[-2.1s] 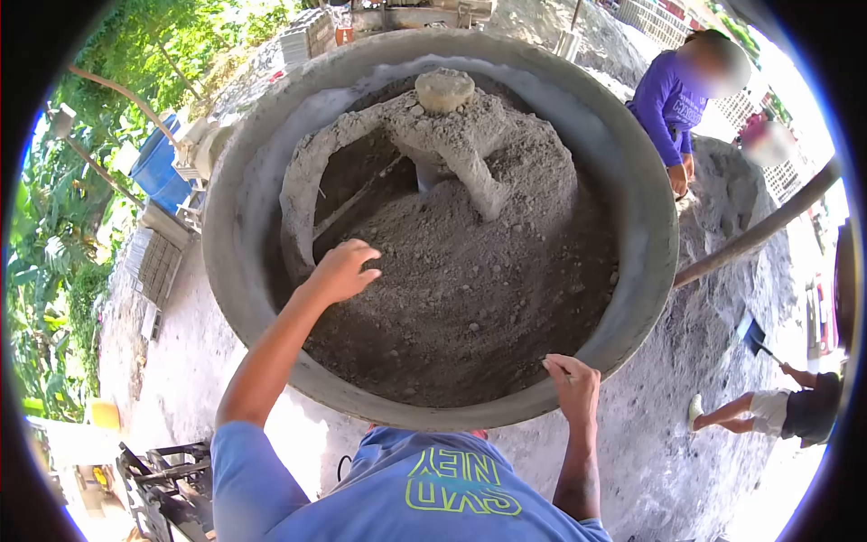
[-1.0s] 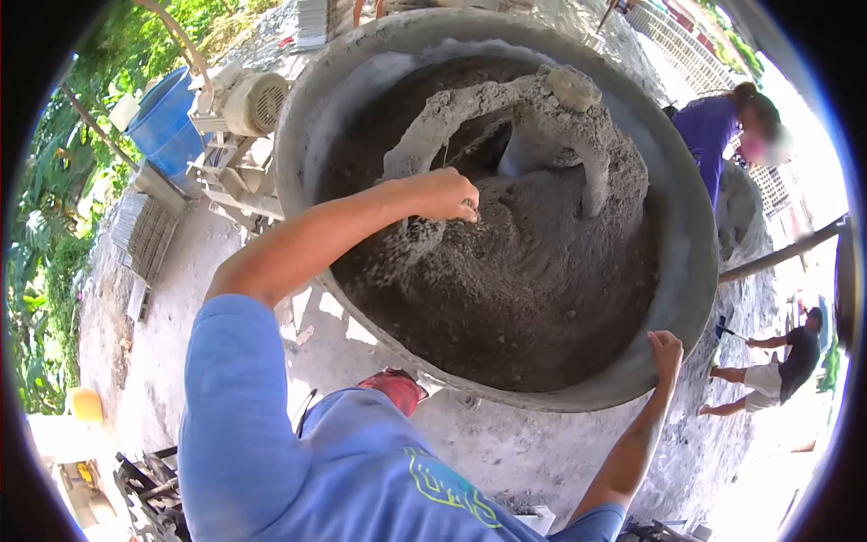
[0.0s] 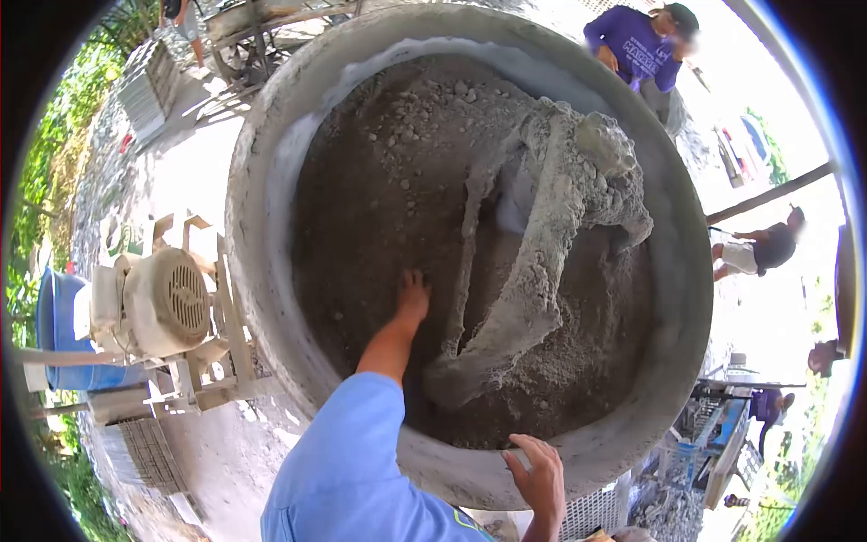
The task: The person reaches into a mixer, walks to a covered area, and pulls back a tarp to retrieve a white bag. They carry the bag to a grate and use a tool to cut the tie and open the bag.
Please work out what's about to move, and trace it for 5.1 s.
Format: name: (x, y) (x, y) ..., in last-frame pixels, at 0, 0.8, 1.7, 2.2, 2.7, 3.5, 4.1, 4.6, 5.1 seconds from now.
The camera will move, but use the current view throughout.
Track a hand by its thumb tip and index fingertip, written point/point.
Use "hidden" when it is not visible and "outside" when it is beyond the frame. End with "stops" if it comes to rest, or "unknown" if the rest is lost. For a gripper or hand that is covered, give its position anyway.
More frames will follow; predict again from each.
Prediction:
small gray cement lump: hidden (425, 380) outside hidden hidden hidden hidden hidden hidden
left hand: (422, 297)/(426, 283) (432, 391)/(431, 383) outside outside unknown
right hand: (508, 456)/(514, 443) (552, 479)/(553, 484) (504, 513)/(509, 501) (505, 488)/(521, 466) unknown

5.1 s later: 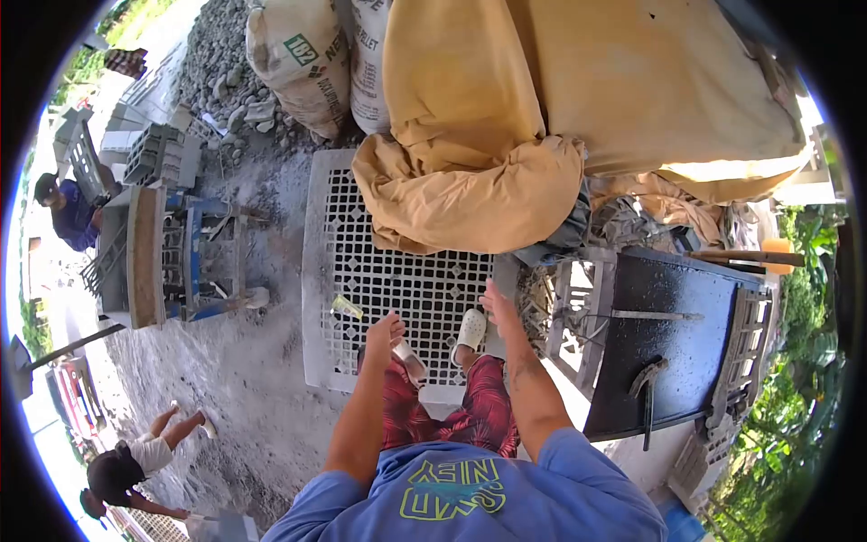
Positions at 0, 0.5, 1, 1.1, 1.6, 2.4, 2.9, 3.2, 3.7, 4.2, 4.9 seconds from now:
white woven sack: hidden hidden (437, 150) (437, 150) (437, 150) (437, 150) (430, 154) (419, 159) (492, 238) (490, 248) (465, 258)
tan tarp: (508, 129) (508, 129) (466, 110) (472, 117) (460, 143) (457, 160) stops
left hand: (392, 312)/(398, 320) (385, 218)/(387, 233) (422, 109)/(427, 113) (409, 124)/(417, 125) (399, 188)/(400, 177) (392, 185)/(392, 175) (395, 191)/(395, 181) (400, 197)/(396, 194) (469, 314)/(462, 316) (463, 316)/(459, 312) (432, 306)/(428, 303)
right hand: (491, 285)/(487, 296) (472, 236)/(468, 253) (503, 105)/(504, 104) (503, 104)/(506, 103) (501, 121)/(504, 122) (486, 175)/(493, 171) (394, 205)/(387, 211) (399, 201)/(393, 199) (476, 304)/(468, 306) (469, 302)/(468, 304) (434, 292)/(431, 301)

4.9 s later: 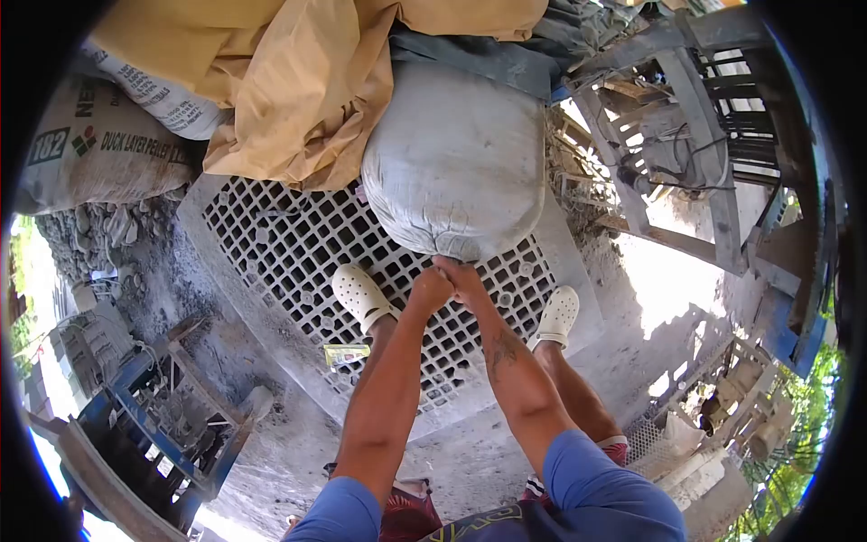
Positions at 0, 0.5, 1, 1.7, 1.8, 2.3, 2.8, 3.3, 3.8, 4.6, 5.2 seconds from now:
white woven sack: (455, 165) hidden hidden hidden hidden hidden outside outside outside outside hidden
left hand: (450, 283)/(441, 281) (538, 459)/(525, 448) (597, 505)/(574, 492) (716, 406)/(699, 390) (689, 435)/(680, 418) (376, 483)/(370, 459) outside outside outside outside/(537, 540) outside
right hand: (437, 262)/(443, 278) (520, 423)/(514, 429) (563, 475)/(557, 449) (712, 347)/(681, 365) (690, 364)/(645, 393) (489, 500)/(442, 488) (583, 531)/(539, 502) outside outside outside outside

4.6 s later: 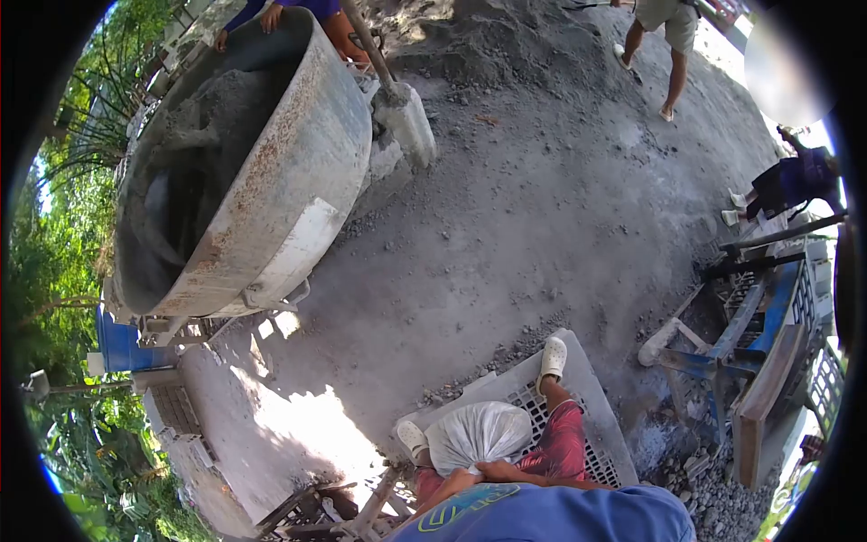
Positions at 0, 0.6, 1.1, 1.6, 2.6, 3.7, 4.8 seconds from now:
white woven sack: (478, 434) (556, 377) (505, 247) stops
left hand: (478, 463)/(470, 466) (485, 318)/(435, 287) (374, 477)/(367, 474) (355, 413)/(350, 404) (415, 227)/(412, 232) (430, 272)/(426, 274) (429, 174)/(426, 184)
right hand: (475, 468)/(479, 470) (612, 298)/(583, 315) (644, 484)/(639, 481) (638, 437)/(637, 434) (641, 263)/(642, 265) (628, 119)/(630, 127) (620, 126)/(620, 133)

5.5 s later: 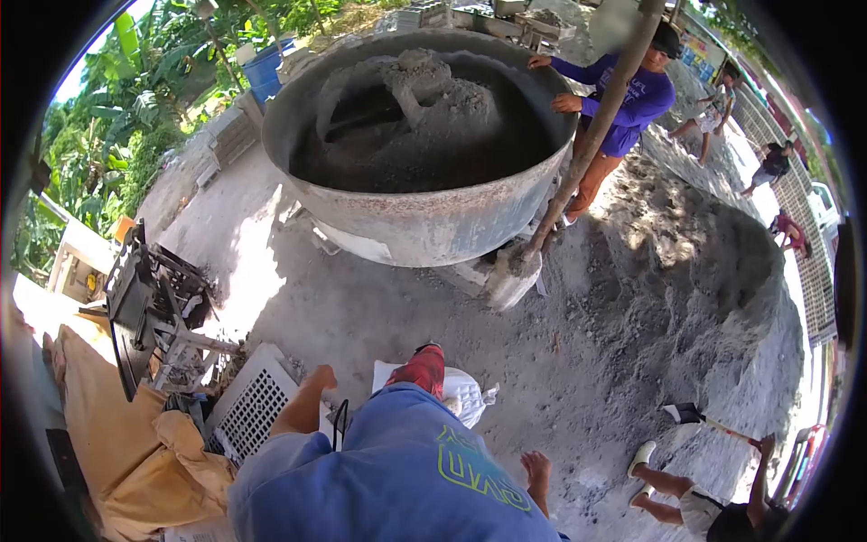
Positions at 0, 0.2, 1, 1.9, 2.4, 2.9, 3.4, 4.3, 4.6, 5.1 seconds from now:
left hand: (336, 379)/(334, 377) (319, 331)/(315, 324) (306, 495)/(305, 495) (351, 503)/(357, 502) (252, 498)/(255, 501) (281, 492)/(286, 491) (267, 392)/(272, 391) (232, 375)/(235, 373) (222, 403)/(229, 400) (207, 391)/(207, 390)
right hand: (535, 450)/(532, 454) (532, 410)/(530, 421) (313, 262)/(315, 255) (231, 311)/(239, 306) (219, 352)/(221, 346) (184, 387)/(184, 386) (191, 467)/(189, 461) (305, 528)/(306, 531) (333, 530)/(339, 531) (316, 474)/(320, 474)

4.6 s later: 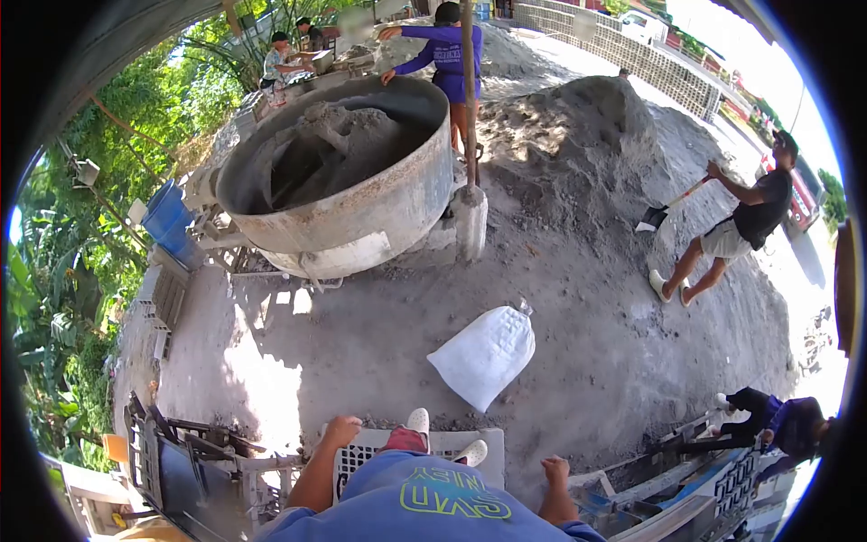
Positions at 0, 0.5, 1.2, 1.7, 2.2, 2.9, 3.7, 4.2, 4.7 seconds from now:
left hand: (357, 429)/(359, 425) (320, 467)/(319, 467) (272, 336)/(272, 346) (274, 185)/(274, 189) (330, 191)/(334, 184) (286, 216)/(291, 221) (274, 422)/(275, 424) (122, 337)/(123, 338) (203, 377)/(206, 382)
right hand: (542, 461)/(546, 459) (485, 420)/(486, 421) (345, 253)/(349, 255) (321, 174)/(325, 176) (333, 177)/(333, 179) (326, 177)/(332, 182) (207, 216)/(215, 211) (200, 291)/(202, 289) (174, 275)/(180, 275)

